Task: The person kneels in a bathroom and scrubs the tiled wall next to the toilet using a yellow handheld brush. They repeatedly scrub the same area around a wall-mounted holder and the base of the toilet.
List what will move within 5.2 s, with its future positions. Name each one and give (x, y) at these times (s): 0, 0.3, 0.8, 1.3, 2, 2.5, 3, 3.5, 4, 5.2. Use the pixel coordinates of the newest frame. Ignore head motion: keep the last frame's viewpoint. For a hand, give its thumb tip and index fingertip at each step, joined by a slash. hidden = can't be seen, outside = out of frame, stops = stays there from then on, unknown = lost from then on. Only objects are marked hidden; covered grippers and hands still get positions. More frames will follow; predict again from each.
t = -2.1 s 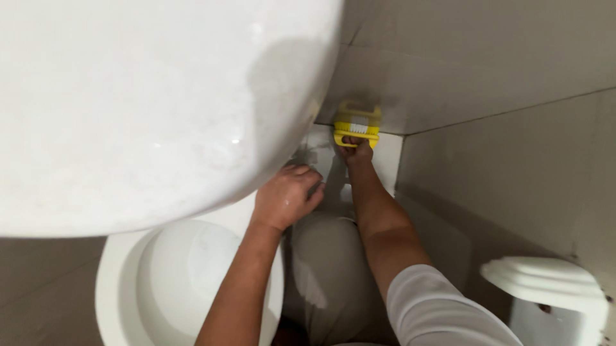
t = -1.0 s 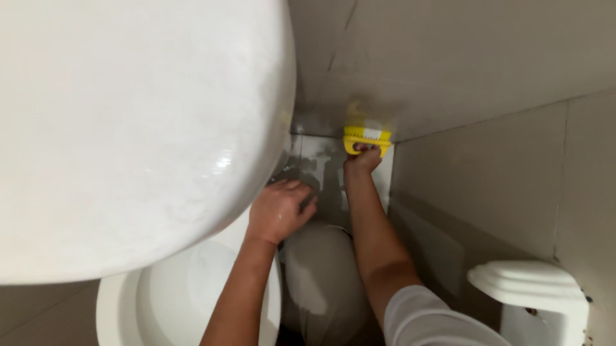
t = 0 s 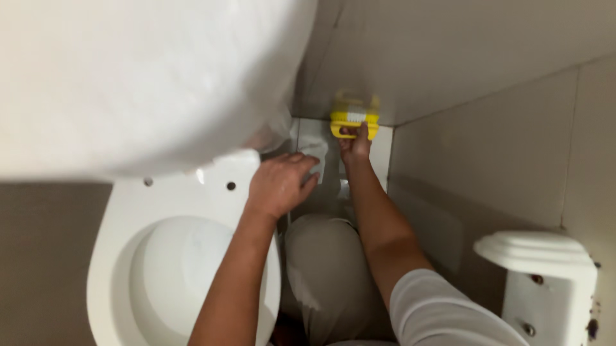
yellow scrub brush: (354, 124) (365, 122) (369, 122) (369, 122) (369, 126) (377, 125) (392, 124) (409, 112) (412, 115) (431, 114)
left hand: (316, 176)/(314, 164) (314, 180)/(313, 164) (316, 179)/(314, 165) (319, 175)/(320, 158) (318, 177)/(320, 158) (319, 175)/(321, 154) stops
right hand: (366, 121)/(356, 120) (377, 125)/(370, 122) (383, 124)/(377, 124) (383, 120)/(375, 117) (383, 127)/(373, 126) (393, 129)/(379, 123) (408, 127)/(395, 123) (416, 114)/(422, 117) (425, 115)/(420, 119) (442, 115)/(444, 118)

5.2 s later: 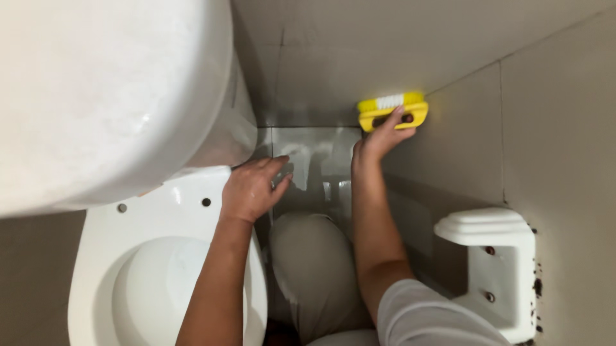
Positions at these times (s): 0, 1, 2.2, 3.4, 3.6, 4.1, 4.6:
yellow scrub brush: (393, 111) (402, 80) (373, 104) (404, 85) (392, 86) (357, 76) (318, 73)
right hand: (402, 111)/(405, 113) (383, 87)/(421, 84) (383, 108)/(381, 104) (405, 86)/(424, 81) (393, 86)/(413, 81) (334, 81)/(377, 68) (298, 88)/(338, 74)

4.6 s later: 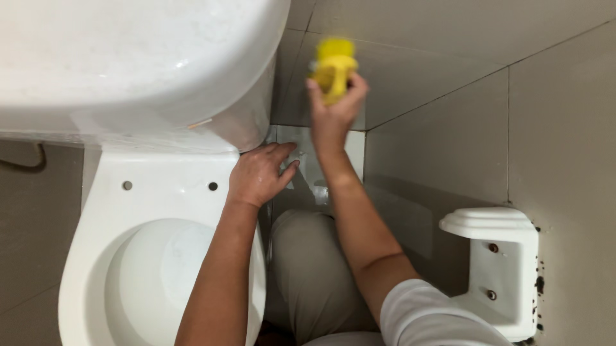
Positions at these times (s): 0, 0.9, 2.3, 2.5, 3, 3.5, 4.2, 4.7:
yellow scrub brush: (333, 69) (366, 106) (398, 104) (396, 96) (396, 27) (391, 16) outside outside
left hand: (295, 162)/(294, 147) (297, 160)/(296, 145) (299, 158)/(297, 143) (298, 158)/(295, 144) (316, 150)/(315, 134) (380, 114)/(362, 101) outside/(366, 6) outside
right hand: (313, 81)/(352, 72) (360, 102)/(376, 97) (405, 102)/(401, 107) (403, 94)/(404, 103) (420, 18)/(403, 18) (418, 25)/(400, 27) outside outside

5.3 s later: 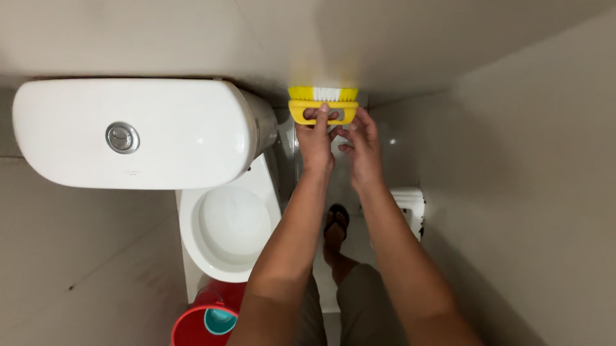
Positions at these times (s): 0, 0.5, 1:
yellow scrub brush: (323, 105) (312, 104) (308, 98)
left hand: (324, 109)/(319, 111) (310, 106)/(308, 109) (307, 98)/(306, 101)
right hand: (351, 128)/(356, 112) (337, 135)/(347, 111) (328, 127)/(337, 106)

